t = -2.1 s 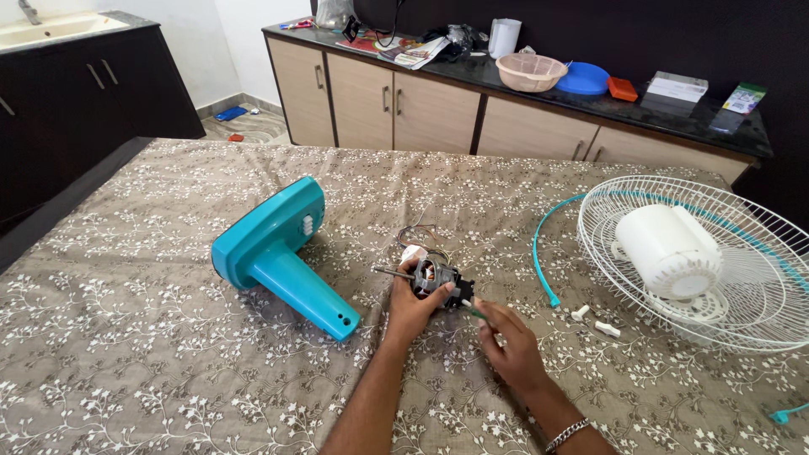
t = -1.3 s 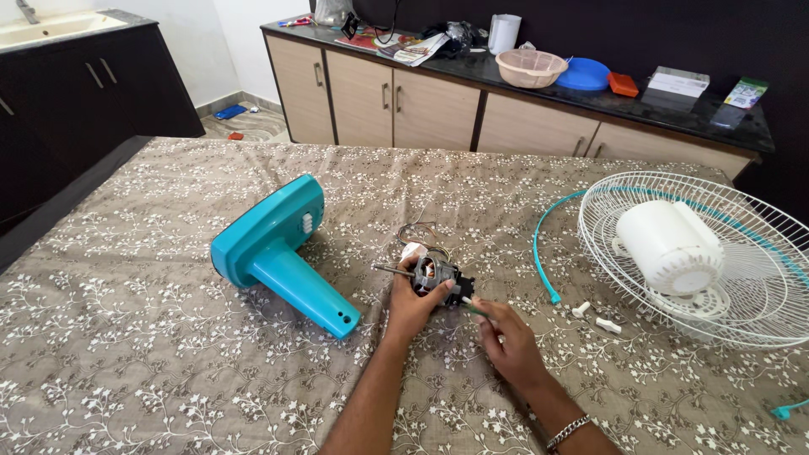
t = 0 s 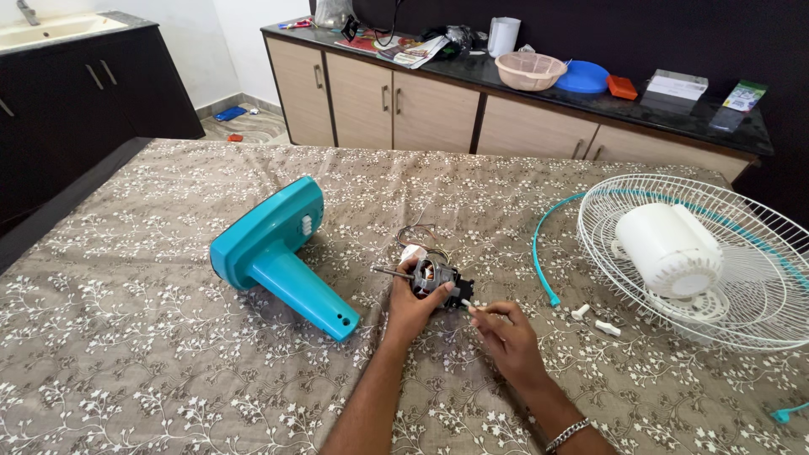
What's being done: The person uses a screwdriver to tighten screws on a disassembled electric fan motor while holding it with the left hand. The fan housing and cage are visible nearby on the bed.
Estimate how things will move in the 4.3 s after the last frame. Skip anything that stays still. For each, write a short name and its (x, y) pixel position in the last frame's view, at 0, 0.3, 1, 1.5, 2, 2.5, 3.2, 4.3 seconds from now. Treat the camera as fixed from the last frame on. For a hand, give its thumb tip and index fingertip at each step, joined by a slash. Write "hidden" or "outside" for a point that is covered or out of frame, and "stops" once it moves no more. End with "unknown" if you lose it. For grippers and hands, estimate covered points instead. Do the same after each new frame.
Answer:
green-handled screwdriver: (479, 313) (479, 314) (479, 316) (479, 314) (489, 308) (498, 308) (493, 307) (483, 313)
right hand: (474, 329)/(468, 310) (479, 331)/(470, 316) (474, 330)/(472, 315) (469, 330)/(469, 312) (485, 314)/(488, 301) (487, 313)/(490, 301) (488, 313)/(491, 299) (479, 325)/(483, 291)

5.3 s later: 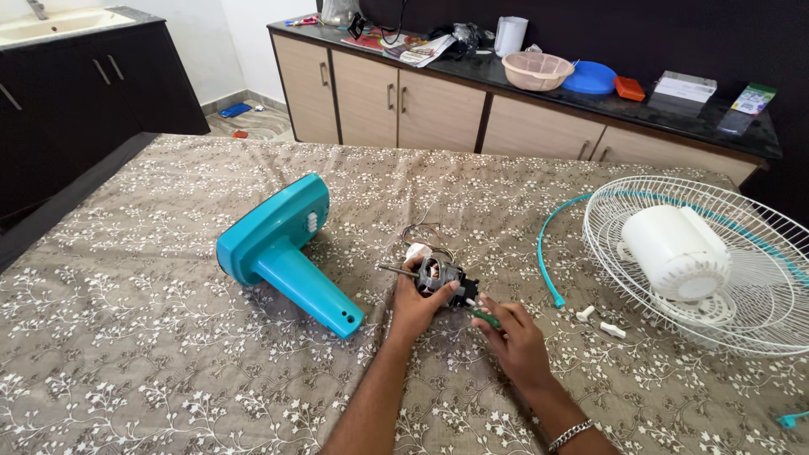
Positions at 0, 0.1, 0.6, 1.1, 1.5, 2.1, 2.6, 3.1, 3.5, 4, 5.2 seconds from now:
metal electric fan motor with shaft and wires: (440, 278) (441, 279) (440, 277) (441, 278) (441, 279) (441, 278) (440, 279) (440, 278) (416, 264) (411, 265) (430, 273)
green-handled screwdriver: (485, 317) (486, 318) (484, 311) (484, 314) (482, 315) (483, 316) (482, 319) (482, 313) (486, 313) (471, 326) hidden
left hand: (454, 287)/(423, 260) (454, 287)/(423, 259) (453, 286)/(423, 260) (454, 288)/(422, 261) (454, 286)/(424, 260) (460, 288)/(423, 259) (460, 287)/(425, 259) (457, 284)/(420, 259) (384, 261)/(406, 253) (377, 265)/(404, 253) (422, 267)/(420, 265)
right hand: (475, 328)/(481, 298) (475, 326)/(480, 300) (482, 320)/(482, 299) (477, 329)/(473, 318) (483, 328)/(480, 305) (479, 327)/(475, 307) (476, 328)/(476, 309) (480, 321)/(478, 310) (483, 321)/(480, 307) (471, 305)/(453, 312) (457, 296)/(447, 291)

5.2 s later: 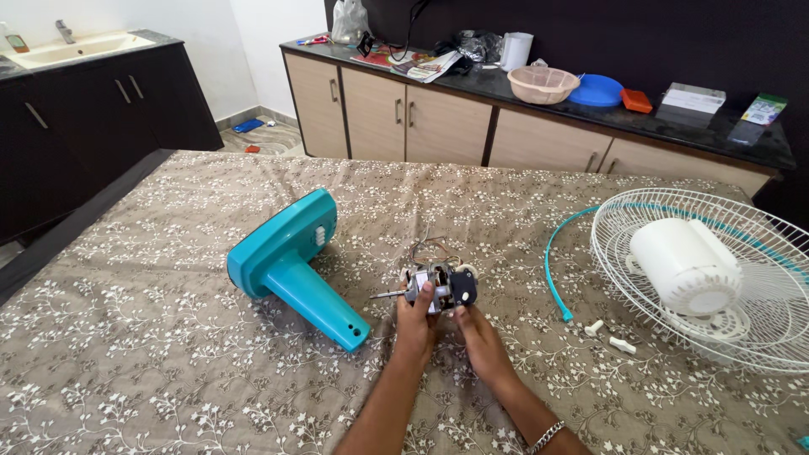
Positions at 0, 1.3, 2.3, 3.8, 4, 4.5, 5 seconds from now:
metal electric fan motor with shaft and wires: (436, 288) (447, 288) (445, 292) (452, 295) (452, 295) (454, 298) (457, 301)
green-handled screwdriver: hidden hidden (505, 312) (514, 345) (510, 342) stops
left hand: (428, 282)/(426, 280) (453, 297)/(427, 273) (463, 301)/(427, 273) (471, 309)/(437, 274) (472, 309)/(438, 277) (475, 313)/(439, 278) (481, 314)/(441, 277)
right hand: (463, 311)/(453, 305) (458, 321)/(474, 334) (501, 305)/(494, 302) (508, 326)/(494, 332) stops

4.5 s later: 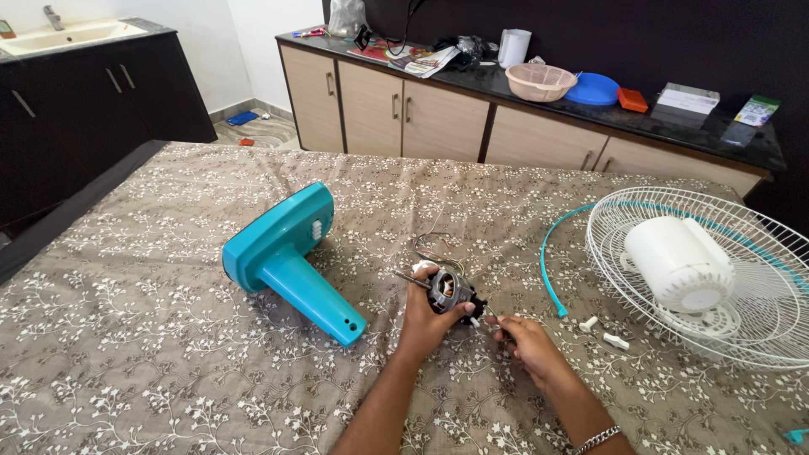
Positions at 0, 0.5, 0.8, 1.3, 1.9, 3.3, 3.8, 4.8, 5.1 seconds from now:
green-handled screwdriver: (503, 332) (502, 334) (502, 333) (503, 329) (503, 319) (496, 315) (496, 312) (524, 310) (525, 311)
left hand: (471, 307)/(436, 272) (477, 308)/(437, 271) (478, 310)/(438, 272) (480, 312)/(441, 273) (480, 310)/(440, 272) (481, 313)/(442, 272) (483, 313)/(444, 272) (462, 326)/(439, 270) (460, 333)/(443, 271)
right hand: (505, 322)/(489, 324) (503, 323)/(487, 327) (506, 323)/(489, 326) (507, 319)/(489, 333) (497, 318)/(500, 316) (498, 315)/(500, 317) (497, 309)/(500, 321) (518, 315)/(515, 291) (513, 309)/(503, 295)

